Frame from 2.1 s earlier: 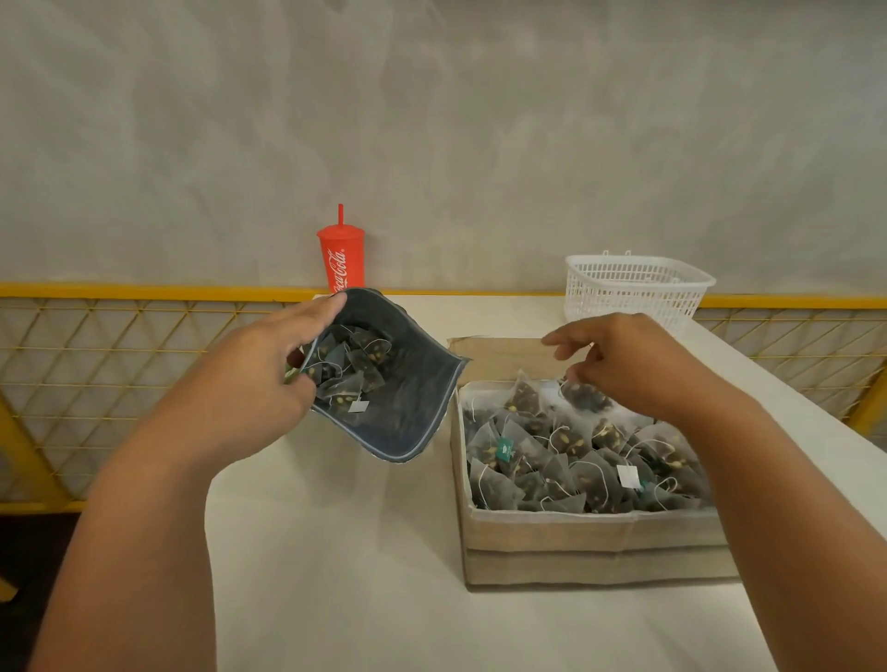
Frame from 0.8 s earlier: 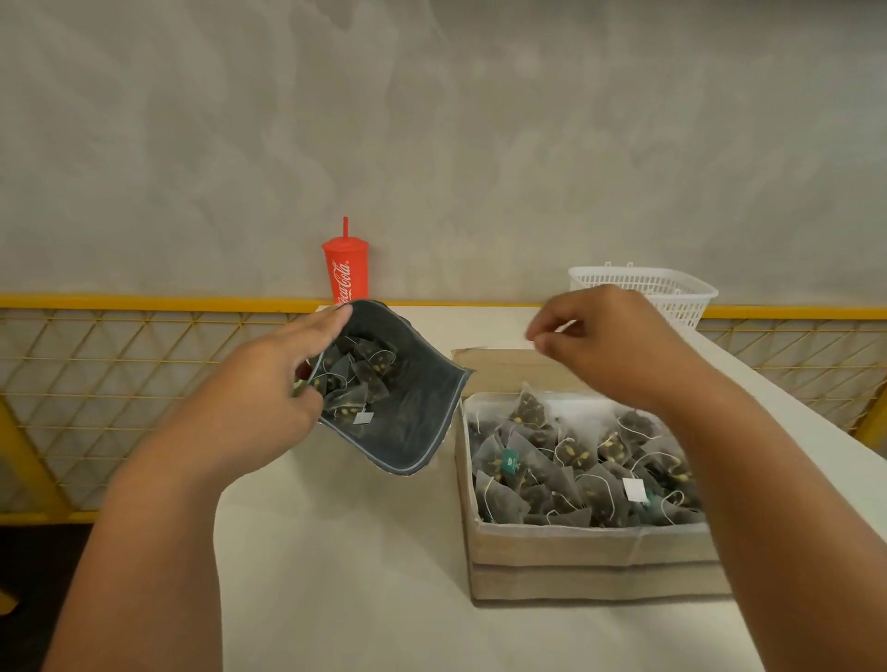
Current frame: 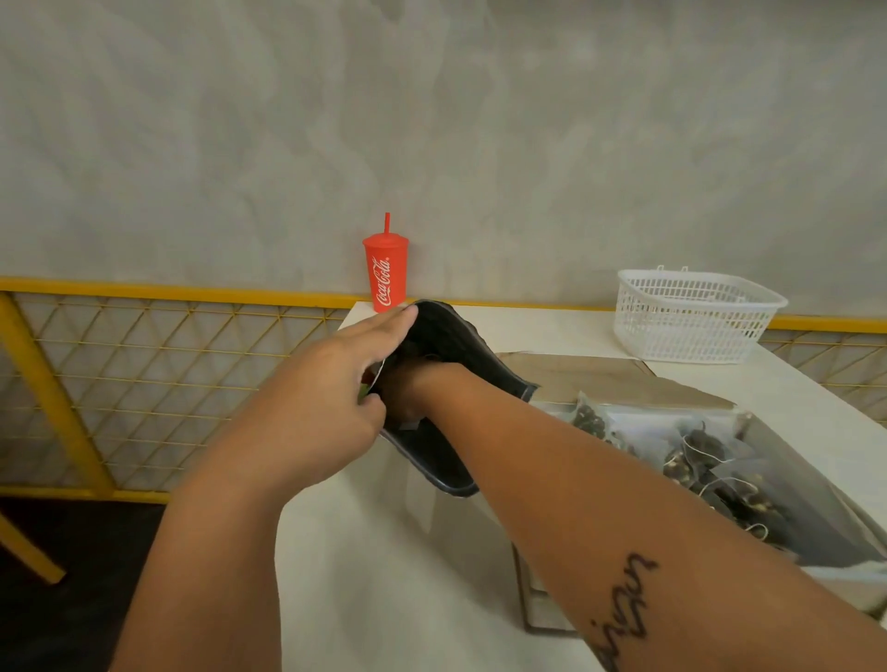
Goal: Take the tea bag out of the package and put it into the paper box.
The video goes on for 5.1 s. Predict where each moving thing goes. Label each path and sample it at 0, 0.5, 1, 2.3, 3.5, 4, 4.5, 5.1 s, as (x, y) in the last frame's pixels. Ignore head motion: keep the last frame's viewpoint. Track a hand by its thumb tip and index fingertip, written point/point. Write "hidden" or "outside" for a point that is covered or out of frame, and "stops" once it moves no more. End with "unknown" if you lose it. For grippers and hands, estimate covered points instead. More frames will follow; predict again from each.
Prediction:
dark foil tea pouch: (446, 371) (446, 372) (430, 375) (447, 394) (449, 394) (443, 394) (445, 374) (441, 375)
pyramid tea bags with strings: hidden hidden (401, 419) (628, 452) (698, 486) (719, 499) hidden hidden
left hand: (371, 386)/(427, 289) (369, 385)/(423, 287) (359, 381)/(407, 287) (370, 383)/(413, 294) (370, 382)/(416, 295) (370, 386)/(414, 291) (367, 386)/(415, 292) (370, 390)/(424, 288)
right hand: (382, 401)/(381, 388) (400, 397)/(395, 385) (416, 409)/(404, 396) (641, 407)/(627, 421) (704, 457)/(679, 461) (557, 376)/(548, 386) (400, 410)/(398, 399) (386, 401)/(388, 364)

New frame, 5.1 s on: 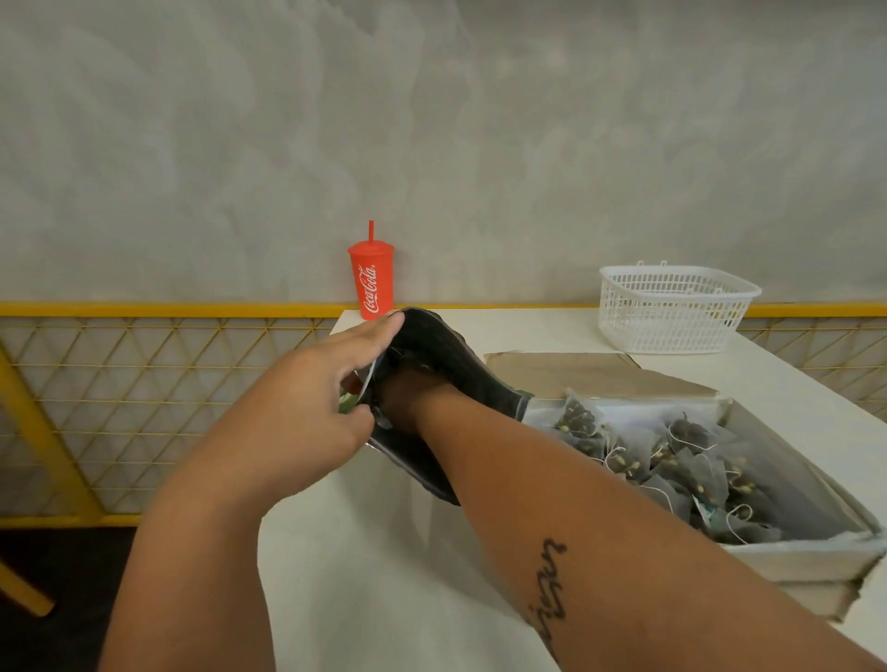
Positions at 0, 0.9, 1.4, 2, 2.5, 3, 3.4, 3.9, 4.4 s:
dark foil tea pouch: (432, 377) (428, 402) (444, 399) (448, 400) (447, 399) (446, 399) (438, 398) (440, 380) (431, 375)
green-tagged pyramid tea bags: hidden (473, 408) (668, 396) (713, 518) (742, 448) (745, 487) stops
right hand: (379, 407)/(380, 370) (473, 362)/(432, 359) (645, 353)/(646, 355) (689, 490)/(637, 498) (753, 417)/(711, 406) (728, 418)/(698, 396) (503, 373)/(463, 376) (374, 398)/(365, 391) (372, 406)/(368, 382)

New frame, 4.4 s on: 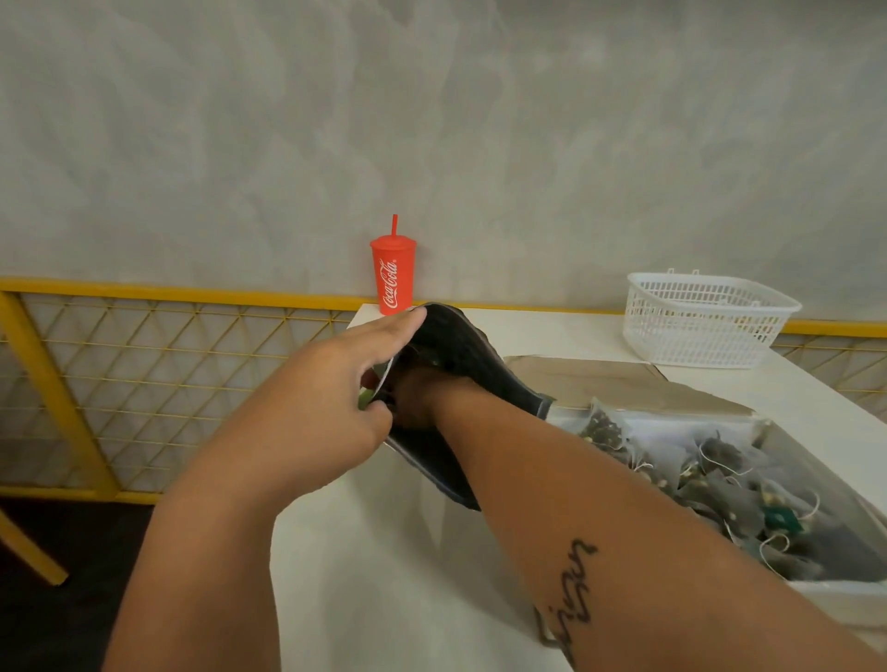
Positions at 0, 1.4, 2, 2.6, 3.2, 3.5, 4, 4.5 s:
dark foil tea pouch: (455, 377) (456, 392) (457, 393) (447, 404) (467, 403) stops
green-tagged pyramid tea bags: hidden hidden hidden (534, 401) (723, 314) (658, 447) (613, 506) (767, 471)
right hand: (388, 404)/(385, 378) (396, 394)/(383, 373) (400, 404)/(395, 399) (535, 351)/(538, 373) (750, 267)/(773, 276) (669, 393)/(671, 421) (605, 460)/(591, 467) (771, 440)/(765, 449)

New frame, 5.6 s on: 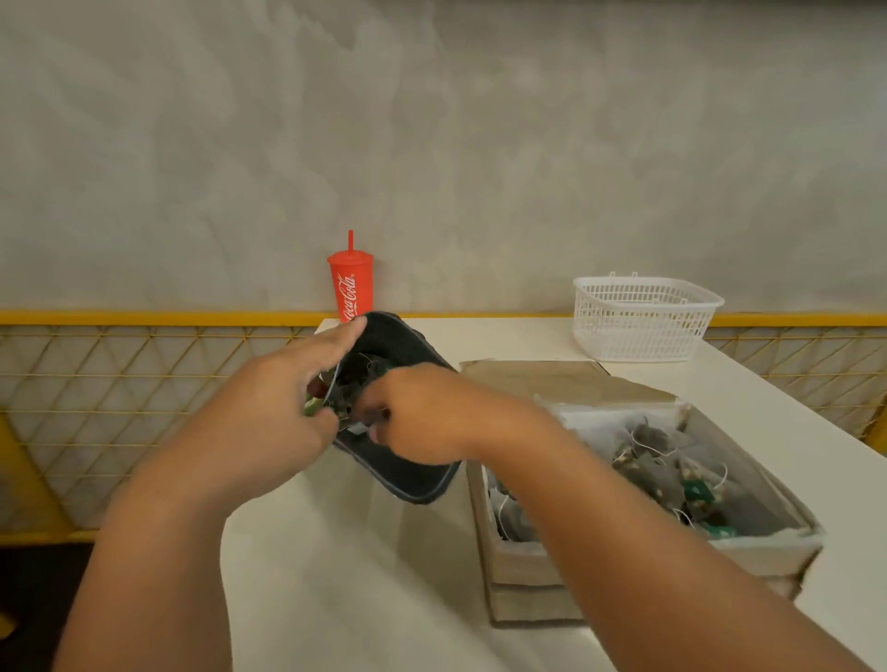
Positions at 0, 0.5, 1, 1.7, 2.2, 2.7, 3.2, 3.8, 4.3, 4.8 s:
dark foil tea pouch: (392, 395) (405, 381) (397, 380) (377, 402) (399, 414) (409, 412) stops
green-tagged pyramid tea bags: hidden hidden hidden (365, 431) (451, 354) (576, 318) (511, 482) (622, 346) (592, 427) hidden
left hand: (331, 399)/(369, 301) (347, 403)/(391, 297) (349, 413)/(376, 296) (330, 416)/(361, 304) (334, 410)/(367, 308) (342, 410)/(378, 308) (341, 409)/(379, 311) (340, 408)/(376, 311) (340, 406)/(377, 309) (330, 403)/(370, 307)

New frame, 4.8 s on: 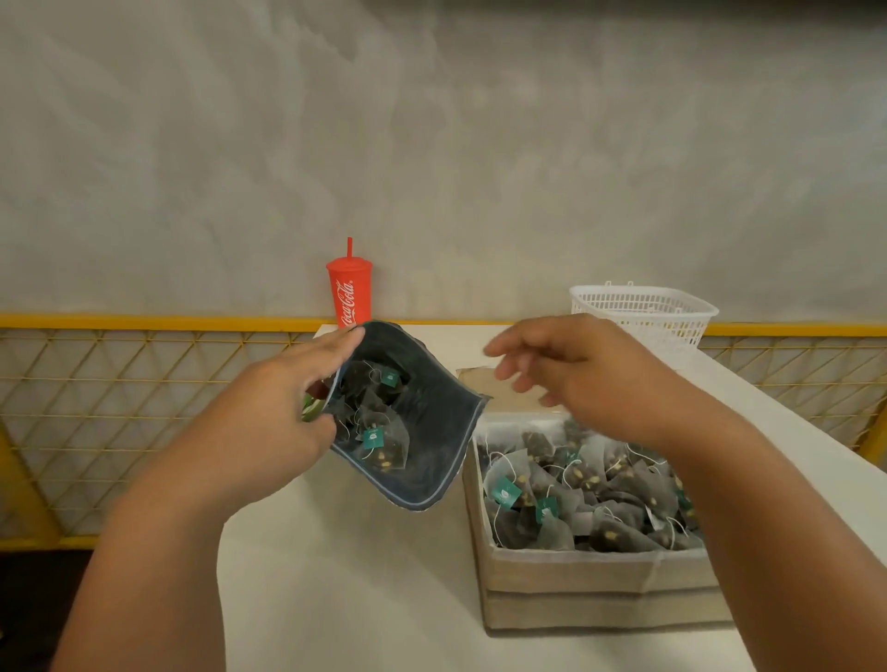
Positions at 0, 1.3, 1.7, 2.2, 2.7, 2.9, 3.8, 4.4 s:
dark foil tea pouch: (403, 414) (404, 393) (400, 394) (391, 413) (410, 405) stops
green-tagged pyramid tea bags: hidden hidden hidden (394, 404) (579, 383) (601, 418) (632, 466) (629, 478)
left hand: (328, 409)/(369, 315) (334, 409)/(384, 313) (331, 409)/(381, 313) (319, 399)/(365, 311) (328, 400)/(373, 311) (330, 397)/(371, 306) (338, 396)/(375, 308) (310, 388)/(379, 330)
right hand: (531, 353)/(478, 355) (357, 419)/(355, 410) (358, 423)/(354, 412) (408, 386)/(362, 353) (605, 360)/(568, 347) (626, 387)/(575, 390) (656, 424)/(629, 439) (600, 386)/(573, 380)

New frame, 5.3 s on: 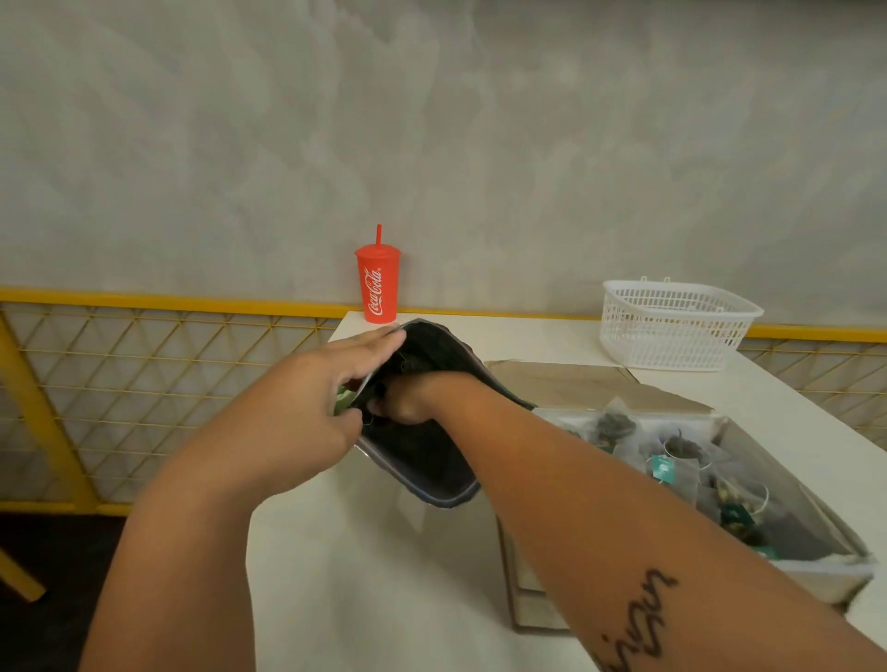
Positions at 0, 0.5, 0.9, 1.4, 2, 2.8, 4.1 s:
dark foil tea pouch: (427, 409) (430, 399) (432, 398) (416, 396) (441, 392) (440, 393) (449, 396)
white-tagged pyramid tea bags: hidden hidden hidden (427, 442) (675, 409) (761, 528) hidden
left hand: (352, 402)/(416, 313) (357, 407)/(422, 318) (359, 402)/(420, 313) (351, 394)/(403, 308) (361, 387)/(407, 301) (354, 390)/(407, 310) (367, 385)/(416, 304)

